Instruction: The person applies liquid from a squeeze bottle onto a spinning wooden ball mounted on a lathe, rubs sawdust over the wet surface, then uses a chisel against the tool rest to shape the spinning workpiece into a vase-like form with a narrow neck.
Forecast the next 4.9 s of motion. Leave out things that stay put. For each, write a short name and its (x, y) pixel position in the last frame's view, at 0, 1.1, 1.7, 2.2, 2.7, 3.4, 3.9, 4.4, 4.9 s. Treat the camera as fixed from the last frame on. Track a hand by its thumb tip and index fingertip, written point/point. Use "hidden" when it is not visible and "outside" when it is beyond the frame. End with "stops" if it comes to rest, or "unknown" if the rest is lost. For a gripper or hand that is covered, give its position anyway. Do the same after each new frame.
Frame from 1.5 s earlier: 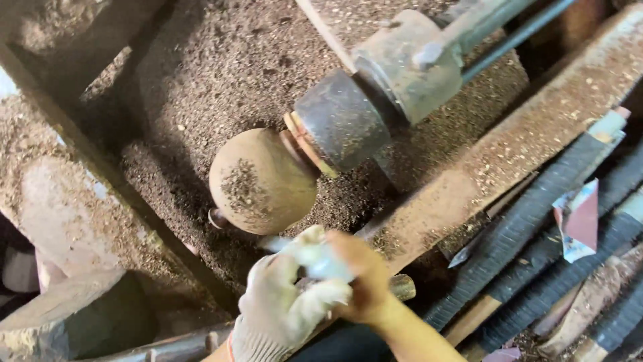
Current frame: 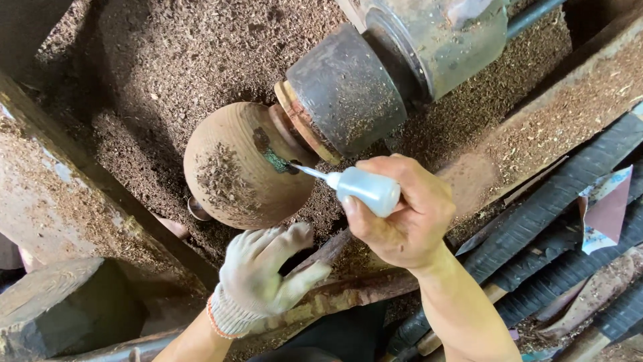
small white squeeze bottle: (366, 189) (258, 261) (123, 184) (115, 183) (112, 182) (108, 180) (81, 208) (213, 249) (267, 236)
left hand: (327, 270)/(303, 235) (281, 296)/(267, 243) (132, 184)/(111, 168) (135, 187)/(112, 165) (142, 187)/(125, 169) (138, 189)/(121, 175) (108, 214)/(95, 189) (245, 250)/(201, 212) (293, 234)/(260, 208)
right hand: (347, 195)/(357, 170) (256, 288)/(270, 250) (300, 227)/(284, 209) (316, 226)/(314, 212) (207, 188)/(215, 133) (215, 255)/(236, 180) (230, 284)/(265, 193) (352, 285)/(360, 281) (345, 299)/(367, 303)

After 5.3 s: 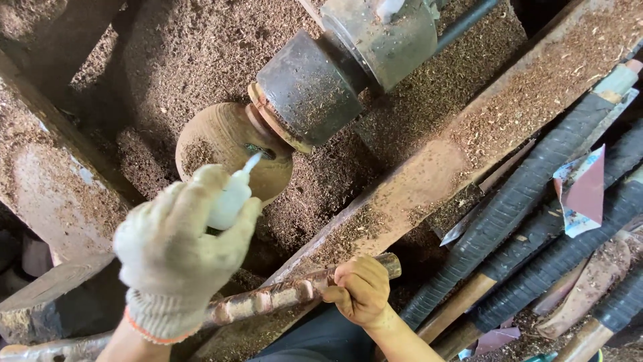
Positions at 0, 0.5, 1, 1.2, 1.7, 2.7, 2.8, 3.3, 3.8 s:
small white squeeze bottle: (229, 199) (200, 168) (185, 178) (156, 202) (204, 179) (266, 190) (268, 192) (243, 254) (324, 80)
round wooden workpiece: (234, 156) (234, 156) (246, 159) (252, 161) (248, 151) stops
dark cylindrical lathe chuck: (307, 90) (307, 90) (321, 85) stops
left hand: (256, 202)/(224, 177) (227, 169)/(192, 148) (202, 178)/(172, 163) (189, 188)/(145, 171) (231, 174)/(192, 154) (284, 183)/(257, 164) (284, 187)/(258, 167) (254, 265)/(233, 243) (246, 265)/(238, 248)
right hand: (320, 295)/(343, 288) (335, 279)/(338, 264) (286, 119)/(271, 88) (283, 108)/(273, 88) (391, 101)/(373, 99) (382, 216)/(393, 227) (383, 217)/(390, 230) (308, 275)/(303, 249) (320, 86)/(318, 69)

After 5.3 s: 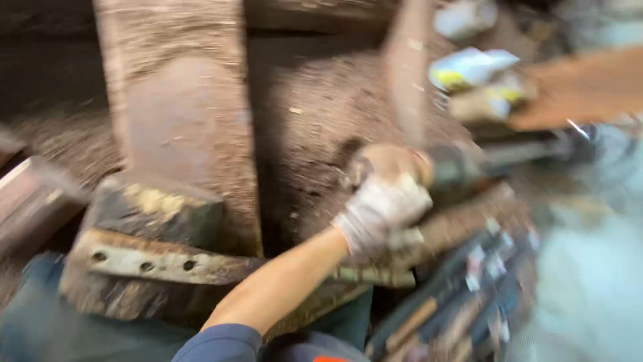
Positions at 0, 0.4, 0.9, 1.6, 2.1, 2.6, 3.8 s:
round wooden workpiece: (387, 173) (403, 154) (426, 189) stops
notched tool rest bar with holes: (236, 269) (236, 269) (296, 240) (301, 264) (314, 255) (313, 259) (363, 273)
long chisel with black-wrapped handle: hidden (587, 336) (533, 297) outside outside outside outside
left hand: (419, 237)/(415, 202) (424, 233)/(430, 186) (310, 287)/(319, 262) (340, 316)/(340, 294) (358, 292)/(355, 279) (351, 266)/(355, 253) (382, 268)/(388, 253)

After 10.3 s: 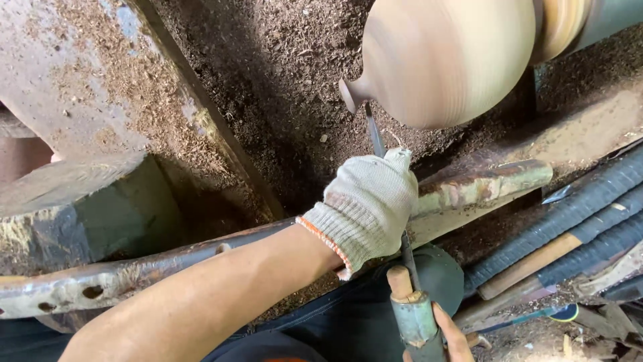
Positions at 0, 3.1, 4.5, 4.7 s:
notched tool rest bar with holes: (291, 233) (290, 238) (311, 245) (305, 247)
long chisel with black-wrapped handle: hidden (421, 336) (398, 329) (397, 332)
left hand: (391, 220)/(393, 189) (398, 229)/(400, 209) (397, 242)/(404, 212) (397, 242)/(407, 215)

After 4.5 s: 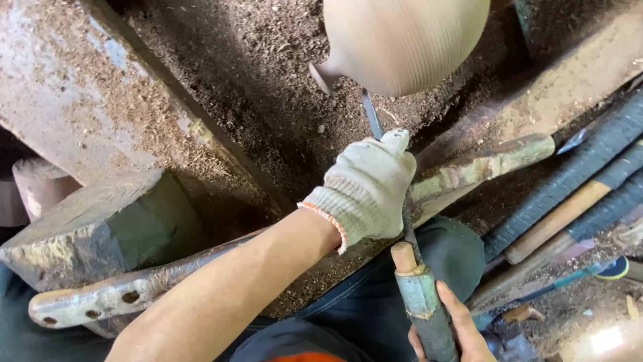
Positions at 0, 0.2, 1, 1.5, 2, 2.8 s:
notched tool rest bar with holes: (311, 227) (306, 230) (307, 242) (277, 236) (284, 229) (282, 245)
long chisel with black-wrapped handle: (419, 294) (419, 297) (400, 302) (431, 288) (429, 277) (421, 299)
left hand: (390, 209)/(391, 180) (390, 209)/(394, 182) (384, 215)/(393, 193) (385, 211)/(387, 185) (388, 221)/(383, 183) (384, 222)/(389, 197)
right hand: (447, 285)/(416, 309) (447, 308)/(425, 302) outside/(421, 308) (453, 285)/(420, 316) (451, 261)/(416, 285) outside/(445, 295)

